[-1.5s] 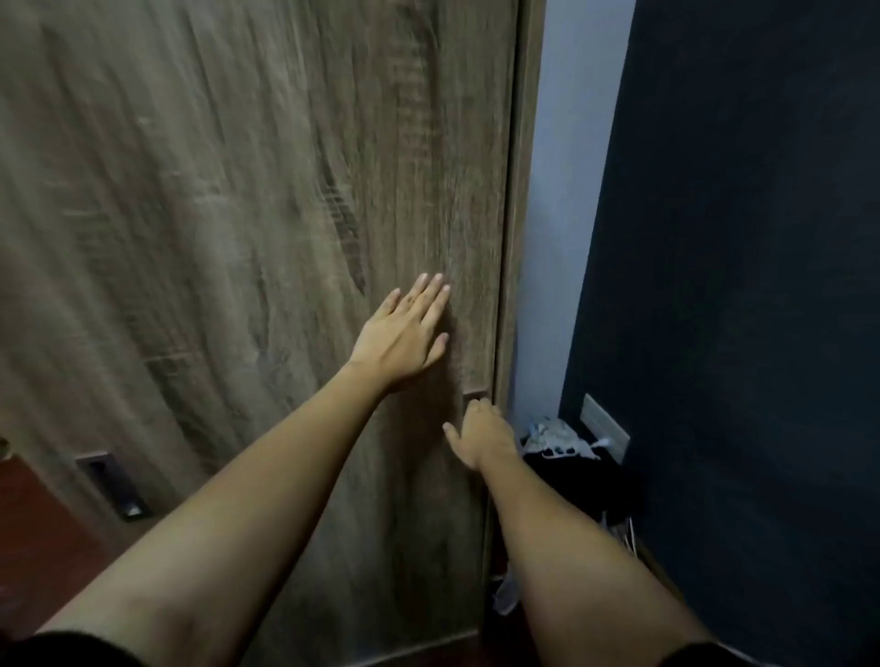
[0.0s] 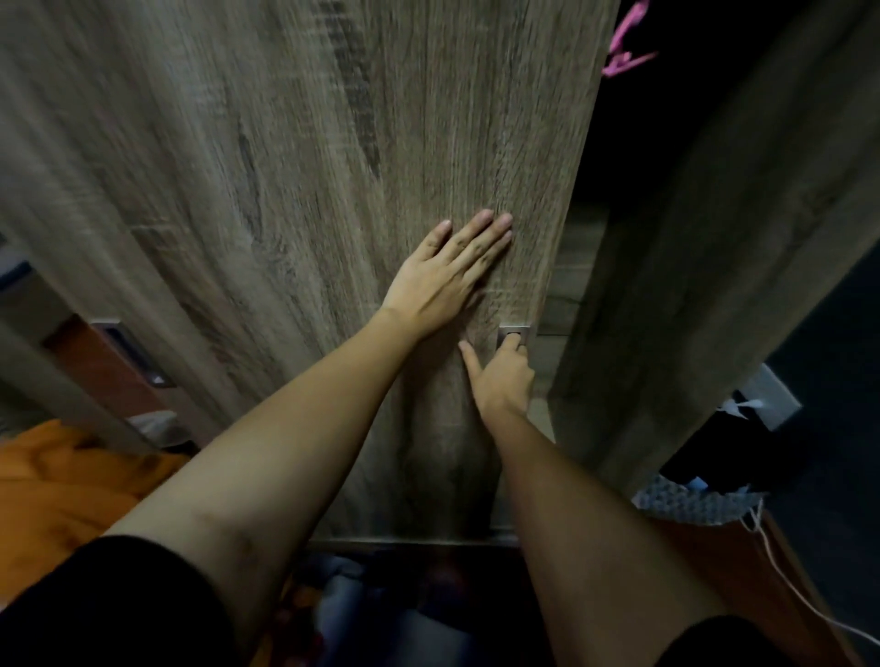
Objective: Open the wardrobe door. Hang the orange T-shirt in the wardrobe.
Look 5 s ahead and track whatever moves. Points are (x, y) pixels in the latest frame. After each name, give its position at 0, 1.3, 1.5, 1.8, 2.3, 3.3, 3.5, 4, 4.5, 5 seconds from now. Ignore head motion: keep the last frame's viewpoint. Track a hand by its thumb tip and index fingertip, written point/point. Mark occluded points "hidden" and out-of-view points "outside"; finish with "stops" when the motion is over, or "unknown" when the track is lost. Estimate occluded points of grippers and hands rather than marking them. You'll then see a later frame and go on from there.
wooden sliding wardrobe door: (316, 234) outside outside stops
orange T-shirt: (69, 502) (69, 502) (69, 502) (95, 532) (8, 557) (466, 420) (503, 393) (464, 418) (469, 375) (581, 385)
left hand: (480, 284)/(498, 230) (200, 290)/(197, 232) (100, 404)/(90, 352) outside outside (365, 276)/(381, 240) (358, 229)/(347, 204) (456, 188)/(446, 170) (432, 105)/(440, 147) (482, 193)/(439, 213)
right hand: (460, 339)/(499, 341) (255, 362)/(293, 346) (224, 397)/(252, 366) outside/(52, 399) outside (337, 77)/(301, 45) (502, 151)/(529, 169) (489, 124)/(487, 135) (519, 89)/(498, 76) (568, 103)/(561, 105)

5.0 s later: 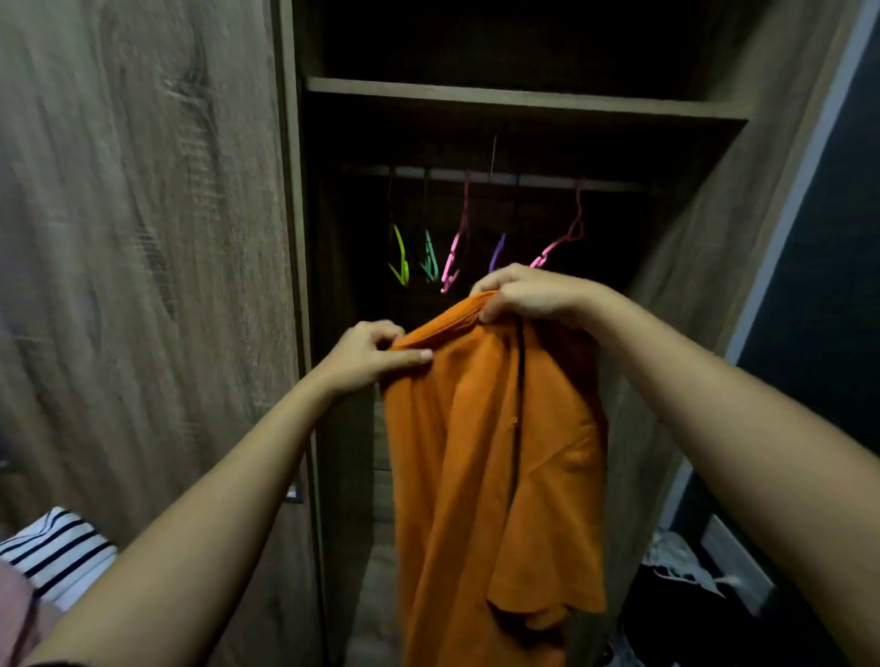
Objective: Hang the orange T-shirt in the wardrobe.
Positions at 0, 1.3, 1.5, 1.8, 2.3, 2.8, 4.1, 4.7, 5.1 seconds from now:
orange T-shirt: (488, 481) (422, 462) (423, 451) (473, 434) (508, 410) (487, 434) (425, 474) (486, 480) (487, 494)
lime yellow-green plastic hanger: (400, 257) (400, 257) (400, 257) (400, 257) (409, 261) (394, 233) (372, 358) (409, 344) (471, 373)
left hand: (431, 356)/(408, 365) (358, 293)/(357, 299) (378, 281)/(384, 295) (389, 236)/(385, 246) (414, 237)/(417, 232) (389, 253)/(382, 259) (319, 377)/(337, 381) (410, 471)/(408, 427) (361, 471)/(348, 481)
right hand: (477, 319)/(471, 320) (558, 338)/(533, 339) (541, 331)/(504, 321) (491, 324)/(455, 338) (523, 326)/(524, 330) (532, 328)/(511, 313) (428, 327)/(422, 312) (473, 301)/(458, 296) (533, 341)/(522, 332)

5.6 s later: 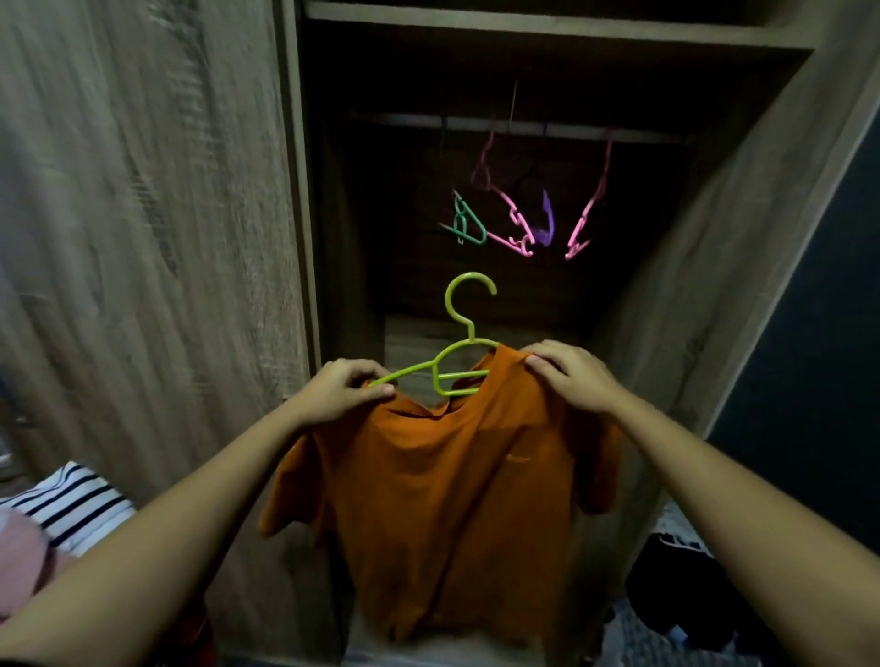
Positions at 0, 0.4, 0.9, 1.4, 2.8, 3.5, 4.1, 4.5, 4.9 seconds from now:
orange T-shirt: (447, 502) (449, 500) (453, 518) (441, 515) (438, 450) (441, 452) (345, 429) (357, 278) (392, 206)
lime yellow-green plastic hanger: (465, 369) (472, 362) (466, 389) (434, 376) (433, 293) (461, 283) (382, 248) (393, 183) (397, 135)
left hand: (395, 391)/(397, 381) (379, 377)/(383, 373) (378, 390)/(390, 379) (397, 342)/(398, 335) (333, 310)/(339, 319) (362, 314)/(370, 320) (375, 371)/(388, 301) (420, 302)/(397, 252) (430, 209)/(422, 197)
right hand: (527, 359)/(515, 357) (527, 357)/(513, 353) (509, 361)/(498, 379) (483, 340)/(471, 351) (506, 300)/(493, 286) (400, 270)/(408, 287) (370, 274)/(369, 280) (390, 207)/(377, 209) (392, 157)/(389, 164)

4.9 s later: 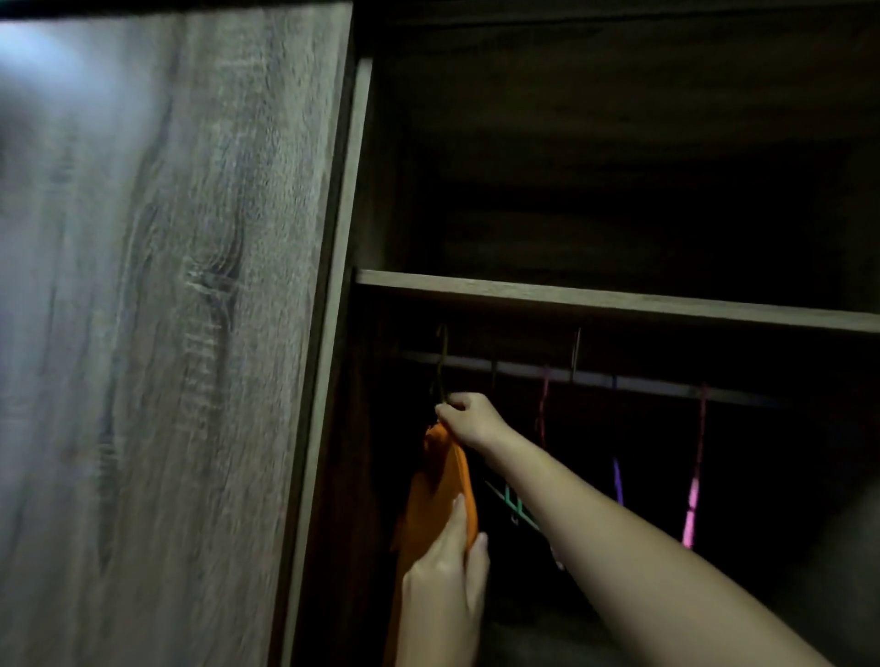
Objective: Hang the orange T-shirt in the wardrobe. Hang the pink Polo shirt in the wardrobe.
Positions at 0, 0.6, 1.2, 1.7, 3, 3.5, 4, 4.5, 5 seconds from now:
orange T-shirt: (429, 509) (444, 475) (357, 664) stops
left hand: (485, 516)/(470, 478) (483, 495)/(448, 452) outside unknown
right hand: (433, 409)/(428, 417) (435, 411)/(442, 422) outside outside outside outside outside outside (758, 664)/(688, 635)

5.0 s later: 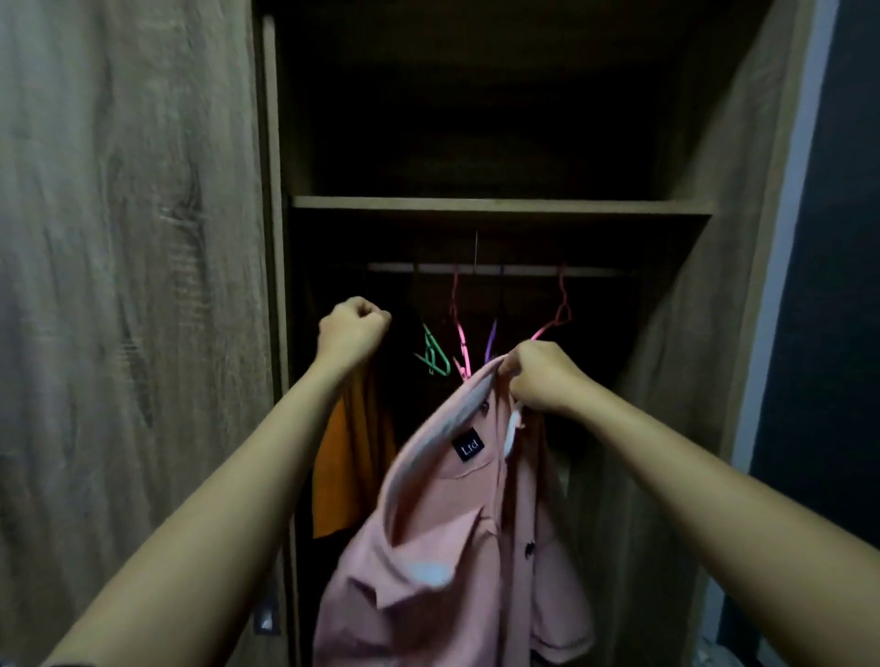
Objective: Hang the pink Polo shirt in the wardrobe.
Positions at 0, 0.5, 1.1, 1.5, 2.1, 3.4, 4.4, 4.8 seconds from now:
pink polo shirt: (461, 557) (513, 470) (509, 531) (492, 619) (451, 588) (541, 593) (417, 611) (377, 617)
mint green plastic hanger: (433, 352) (441, 353) (411, 352) (353, 457) (371, 509) (448, 436) (417, 427) (392, 417)
left hand: (383, 316)/(388, 321) (435, 321)/(427, 330) (422, 346)/(415, 358) (327, 465)/(336, 466) (350, 512)/(360, 503) (358, 545)/(373, 536) (349, 447)/(333, 438) (307, 429)/(302, 426)
right hand: (522, 382)/(500, 383) (542, 377)/(528, 377) (549, 407)/(536, 405) (522, 460)/(515, 448) (453, 463)/(430, 417) (521, 404)/(550, 407) (486, 417)/(500, 433) (491, 439)/(482, 423)

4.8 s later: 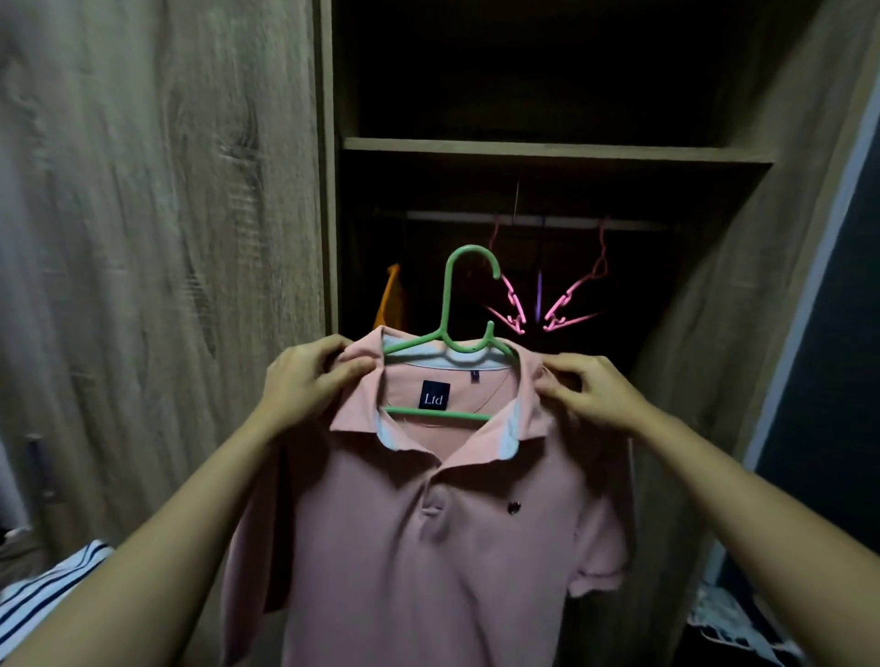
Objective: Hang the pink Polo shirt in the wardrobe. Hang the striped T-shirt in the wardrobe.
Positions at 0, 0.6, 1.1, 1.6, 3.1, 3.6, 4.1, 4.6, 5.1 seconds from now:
pink polo shirt: (433, 523) (465, 513) (483, 511) (437, 513) (452, 355) (441, 384) (441, 384) hidden hidden
black and white striped T-shirt: (48, 589) (48, 589) (48, 589) (48, 589) (48, 589) (48, 589) (48, 589) outside outside
mint green plastic hanger: (444, 355) (459, 338) (489, 327) (450, 335) (442, 239) (441, 229) hidden hidden hidden
left hand: (368, 361)/(359, 360) (328, 399)/(323, 395) (278, 458)/(276, 449) (344, 375)/(338, 393) (468, 285)/(452, 251) (417, 315)/(407, 280) (135, 531)/(145, 499) outside outside
right hand: (535, 380)/(525, 366) (545, 343)/(554, 343) (574, 339)/(584, 347) (528, 342)/(527, 335) (429, 268)/(429, 268) (430, 265)/(427, 246) (228, 431)/(209, 422) outside/(69, 556) (50, 498)/(40, 520)

